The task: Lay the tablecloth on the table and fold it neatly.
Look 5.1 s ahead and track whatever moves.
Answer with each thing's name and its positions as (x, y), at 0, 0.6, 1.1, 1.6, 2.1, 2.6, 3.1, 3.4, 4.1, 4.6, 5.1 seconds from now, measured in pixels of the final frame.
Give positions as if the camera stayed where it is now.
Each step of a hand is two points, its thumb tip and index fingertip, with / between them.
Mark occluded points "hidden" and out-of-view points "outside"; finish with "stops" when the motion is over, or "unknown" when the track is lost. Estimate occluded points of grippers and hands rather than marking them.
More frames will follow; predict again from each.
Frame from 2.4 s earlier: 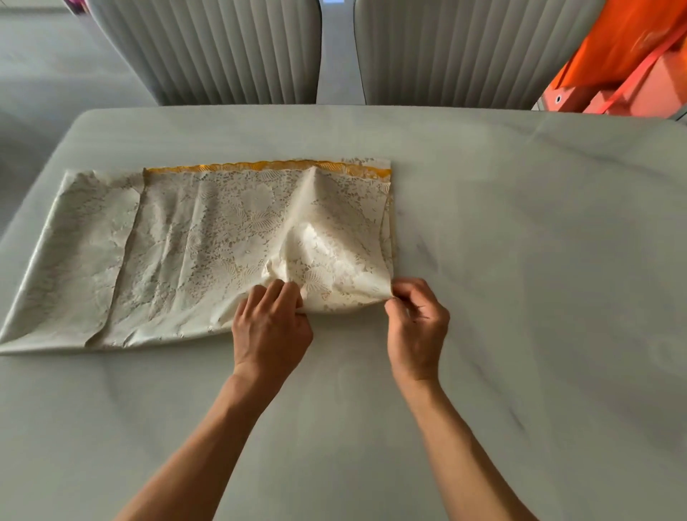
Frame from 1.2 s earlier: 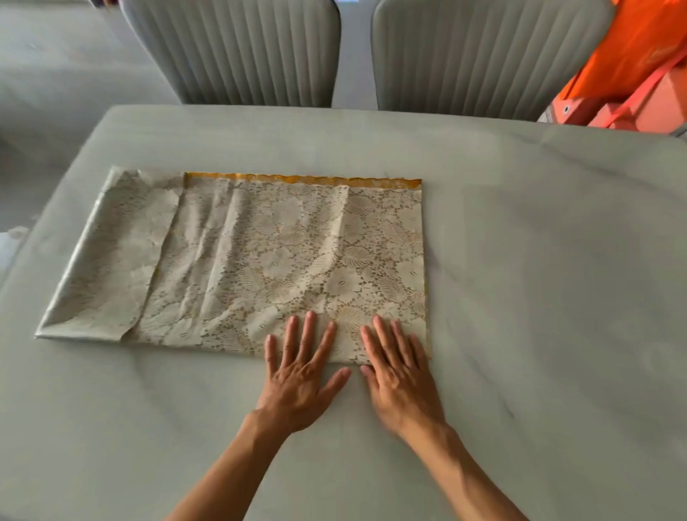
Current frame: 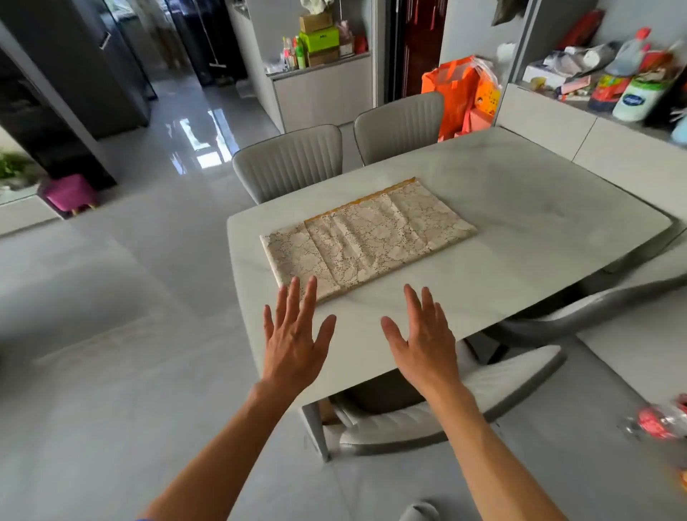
cream lace tablecloth: (365, 236) (365, 236) (365, 236) (354, 246) (357, 245) (360, 245) (358, 242) (356, 238) (326, 244) (333, 255) (332, 253)
left hand: (330, 316)/(312, 276) (223, 280)/(217, 248) (264, 254)/(273, 236) (297, 240)/(316, 232) (317, 217)/(318, 218) (319, 215)/(327, 210) (290, 244)/(306, 235) (280, 232)/(290, 231) (295, 207)/(298, 204) (279, 233)/(278, 231) (255, 250)/(275, 246)
right hand: (387, 319)/(408, 287) (277, 313)/(309, 288) (298, 276)/(320, 267) (325, 287)/(326, 279) (354, 273)/(351, 270) (356, 266)/(370, 263) (307, 283)/(330, 280) (304, 293)/(311, 294) (334, 255)/(334, 251) (339, 280)/(349, 277) (294, 301)/(311, 285)

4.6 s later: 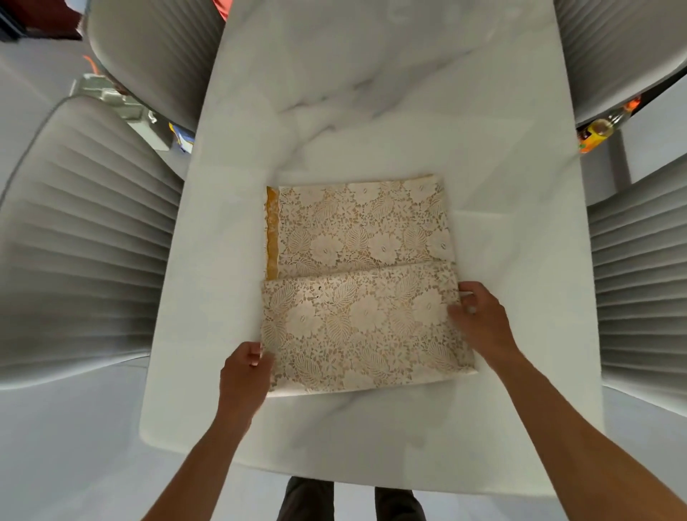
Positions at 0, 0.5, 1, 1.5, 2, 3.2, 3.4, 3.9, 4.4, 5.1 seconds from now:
cream lace tablecloth: (363, 285) (364, 285) (374, 324) (372, 283) (387, 212) (370, 310) (372, 321) (370, 319) (373, 293) (366, 289)
left hand: (272, 353)/(272, 355) (286, 415)/(302, 373) (273, 397)/(272, 402) (323, 292)/(324, 257) (339, 272)/(337, 254) (343, 392)/(333, 376) (330, 405)/(341, 371) (313, 423)/(340, 363) (337, 339)/(327, 351) (316, 316)/(306, 307)
right hand: (451, 306)/(452, 289) (445, 392)/(428, 351) (484, 401)/(483, 402) (443, 277)/(467, 268) (455, 216)/(469, 221) (433, 374)/(431, 366) (446, 397)/(426, 386) (421, 417)/(396, 384) (412, 355)/(416, 333) (409, 295)/(426, 297)

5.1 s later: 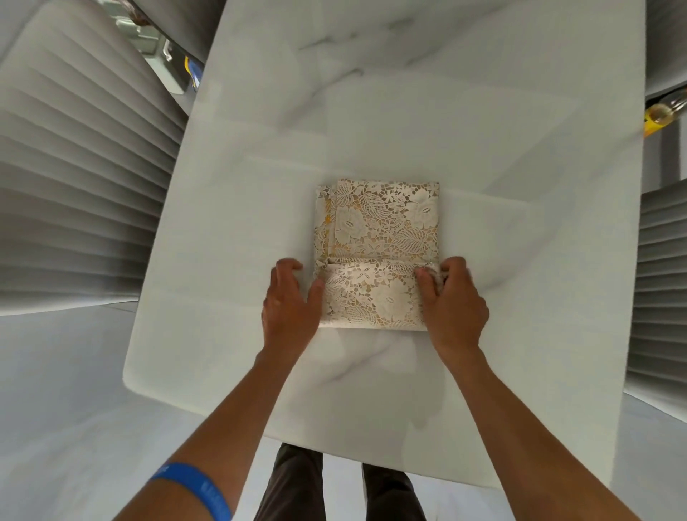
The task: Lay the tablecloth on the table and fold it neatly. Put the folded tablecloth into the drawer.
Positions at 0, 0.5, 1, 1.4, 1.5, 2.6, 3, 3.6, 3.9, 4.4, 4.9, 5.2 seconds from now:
cream lace tablecloth: (377, 256) (380, 255) (381, 242) (373, 205) (373, 207) (376, 216) (352, 273) outside outside hidden hidden hidden
left hand: (319, 277)/(309, 266) (308, 300)/(342, 259) (326, 289)/(340, 249) (319, 204)/(316, 227) (318, 200)/(313, 228) (375, 212)/(367, 179) (356, 268)/(343, 265) outside unknown
right hand: (424, 266)/(443, 270) (442, 326)/(433, 266) (431, 263)/(426, 236) (424, 193)/(437, 228) (426, 195)/(436, 232) (384, 220)/(403, 185) (371, 304)/(418, 284) outside/(44, 484) outside unknown

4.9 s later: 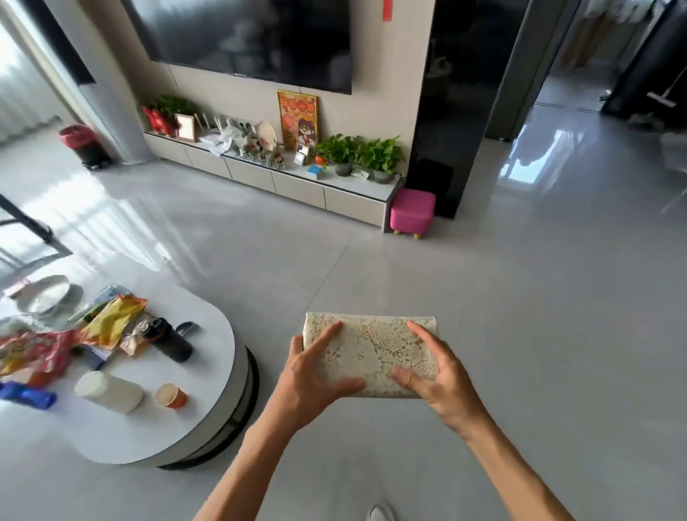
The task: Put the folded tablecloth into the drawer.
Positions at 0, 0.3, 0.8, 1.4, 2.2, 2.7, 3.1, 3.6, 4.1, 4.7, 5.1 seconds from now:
cream lace tablecloth: (370, 354) (324, 245) (327, 151) (329, 180) (327, 219) (322, 217) (325, 210) (333, 188) (339, 197) (347, 216) (348, 219)
beige cabinet drawer: (354, 207) (354, 207) (354, 207) (354, 207) (354, 207) (355, 207) (347, 202) (341, 213) (339, 231) stops
left hand: (364, 387)/(340, 320) (320, 255)/(305, 222) (321, 160)/(318, 141) (317, 181)/(318, 175) (322, 215)/(327, 217) (317, 212)/(322, 212) (320, 204)/(326, 204) (325, 186)/(331, 183) (332, 196)/(337, 194) (335, 215)/(339, 211) (334, 218)/(341, 211)
right hand: (392, 374)/(407, 324) (336, 247)/(349, 222) (331, 158)/(345, 149) (332, 182)/(343, 175) (364, 219)/(358, 224) (368, 214)/(360, 217) (352, 208)/(354, 207) (353, 203)/(350, 207) (355, 204)/(355, 202) (357, 220)/(357, 219) (358, 224)/(363, 223)

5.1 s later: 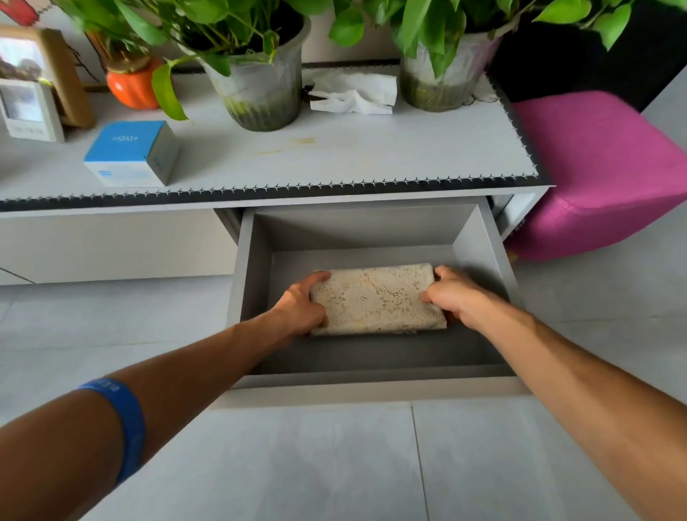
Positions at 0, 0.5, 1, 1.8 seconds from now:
beige cabinet drawer: (392, 391) (392, 391) (395, 379) (370, 238)
left hand: (323, 320)/(328, 271) (351, 310)/(341, 269) (271, 419)/(325, 386) (283, 273)/(318, 238)
right hand: (419, 299)/(423, 281) (419, 282)/(428, 246) (453, 400)/(407, 371) (450, 258)/(408, 225)

